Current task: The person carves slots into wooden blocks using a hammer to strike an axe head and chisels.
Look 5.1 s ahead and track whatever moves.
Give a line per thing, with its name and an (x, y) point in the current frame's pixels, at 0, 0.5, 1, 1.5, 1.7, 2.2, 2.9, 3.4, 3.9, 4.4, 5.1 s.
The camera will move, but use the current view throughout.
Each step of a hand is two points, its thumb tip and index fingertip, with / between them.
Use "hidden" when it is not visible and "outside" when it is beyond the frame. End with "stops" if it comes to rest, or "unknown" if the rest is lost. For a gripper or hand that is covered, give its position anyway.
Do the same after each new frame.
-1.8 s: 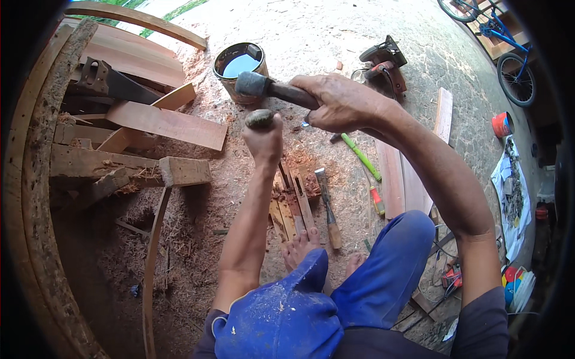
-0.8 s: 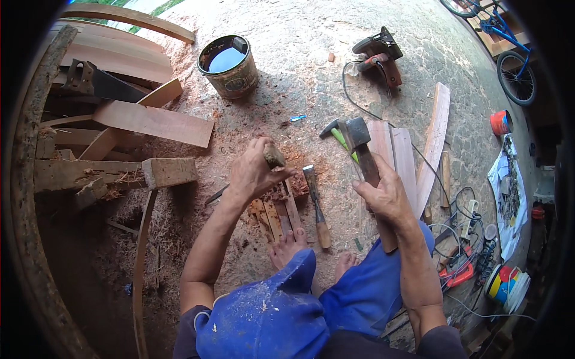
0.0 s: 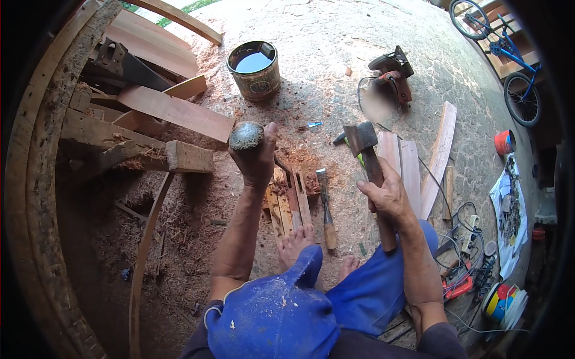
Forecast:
wooden-handled hatchet: (373, 171) (343, 198) (308, 198) (316, 208) (355, 196) (367, 190) (368, 189) (364, 191) (337, 169) (335, 142) (324, 150)
long chisel with mushroomed wooden handle: (261, 150) (285, 203) (285, 198) (285, 193) (285, 191) (284, 191) (273, 134) (271, 145) (288, 155) (286, 155) (269, 129)
left hand: (271, 126)/(268, 137) (315, 190)/(294, 183) (286, 170)/(284, 157) (305, 158)/(300, 149) (305, 186)/(300, 179) (315, 187)/(307, 187) (297, 120)/(278, 109) (288, 127)/(281, 131) (309, 154)/(311, 144) (303, 151)/(300, 147) (280, 104)/(278, 100)
right hand: (360, 182)/(365, 160) (344, 213)/(348, 184) (323, 211)/(324, 199) (329, 219)/(334, 200) (348, 211)/(357, 178) (349, 204)/(355, 185) (350, 203)/(355, 182) (347, 205)/(352, 188) (333, 199)/(342, 152) (330, 170)/(334, 118) (327, 171)/(325, 141)

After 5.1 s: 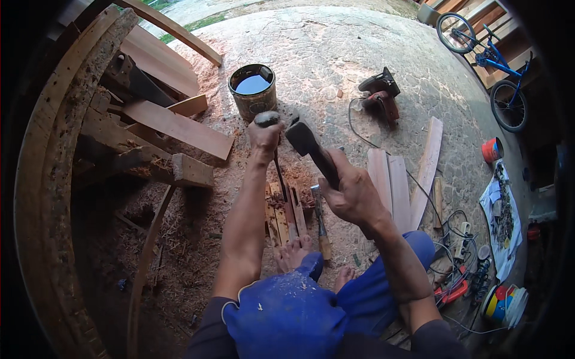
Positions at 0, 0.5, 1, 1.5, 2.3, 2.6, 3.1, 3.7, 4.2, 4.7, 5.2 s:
wooden-handled hatchet: (323, 163) (344, 174) (365, 196) (357, 203) (356, 207) (354, 206) (311, 177) (303, 143) (298, 110) (329, 82) (304, 62)
long chisel with mushroomed wooden handle: (272, 146) (277, 144) (292, 192) (235, 118) (275, 155) (278, 160) (281, 164) (285, 168) (280, 155) (282, 152) (283, 151)
left hand: (283, 124)/(281, 120) (290, 116)/(288, 122) (310, 174)/(299, 172) (247, 140)/(232, 87) (290, 136)/(281, 137) (296, 145)/(286, 144) (302, 167)/(296, 157) (295, 127)/(294, 125) stops
right hand: (326, 181)/(324, 155) (338, 190)/(339, 163) (353, 211)/(357, 192) (344, 212)/(347, 194) (344, 217)/(348, 201) (341, 217)/(347, 197) (328, 193)/(319, 164) (325, 159)/(323, 145) (320, 120)/(309, 112) (298, 72)/(305, 66) (306, 82)/(300, 69)

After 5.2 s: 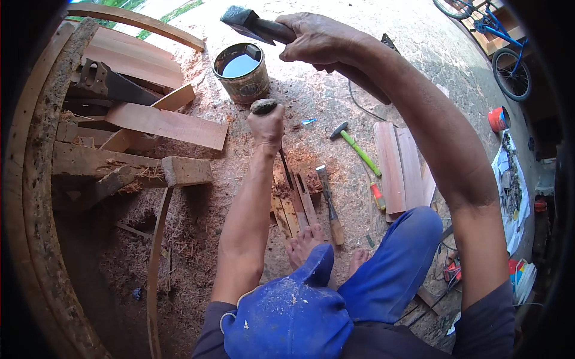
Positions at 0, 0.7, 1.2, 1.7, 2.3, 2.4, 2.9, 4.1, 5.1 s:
wooden-handled hatchet: (283, 34) (282, 19) (296, 44) (346, 147) (358, 176) (356, 176) (360, 181) hidden (301, 225)
long chisel with mushroomed wooden handle: (274, 136) (271, 137) (274, 139) (272, 160) (233, 170) (259, 180) (264, 178) (296, 178) (295, 196)
left hand: (280, 107)/(281, 107) (278, 104)/(275, 104) (278, 110)/(278, 111) (301, 151)/(294, 154) (261, 143)/(238, 142) (282, 155)/(269, 156) (281, 158)/(275, 165) (313, 168)/(302, 172) (318, 238)/(316, 230)
right hand: (289, 58)/(279, 44) (285, 35)/(282, 23) (302, 60)/(294, 48) (337, 161)/(335, 141) (344, 181)/(344, 166) (343, 182)/(344, 166) (346, 190)/(347, 172) unknown

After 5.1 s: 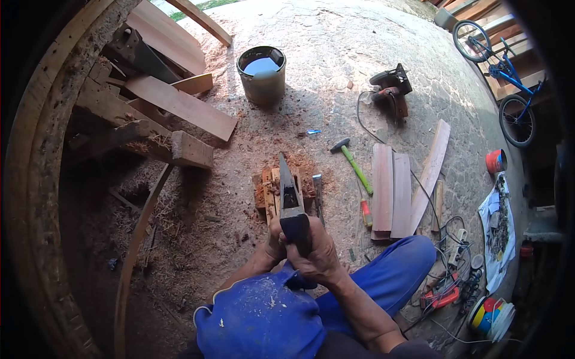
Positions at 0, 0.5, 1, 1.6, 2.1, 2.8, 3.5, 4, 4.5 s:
wooden-handled hatchet: (295, 215) (366, 203) (340, 211) (351, 215) (311, 112) (296, 101) (342, 140) (368, 174) (356, 179)
long chisel with mushroomed wooden handle: (293, 190) (291, 199) (248, 139) (265, 150) (278, 145) (282, 141) (285, 151) (275, 132) (278, 134)
left hand: (307, 236)/(306, 228) (310, 189)/(301, 185) (273, 131)/(261, 130) (281, 135)/(276, 135) (295, 111)/(291, 107) (292, 110)/(291, 109) (297, 121)/(290, 119) (290, 108)/(290, 116) (289, 108)/(288, 113)
right hand: (288, 237)/(293, 218) (342, 219)/(353, 205) (325, 222)/(333, 209) (334, 221)/(342, 212) (319, 138)/(324, 105) (319, 107)/(308, 105) (335, 154)/(338, 135) (355, 177)/(360, 164) (344, 183)/(350, 172)

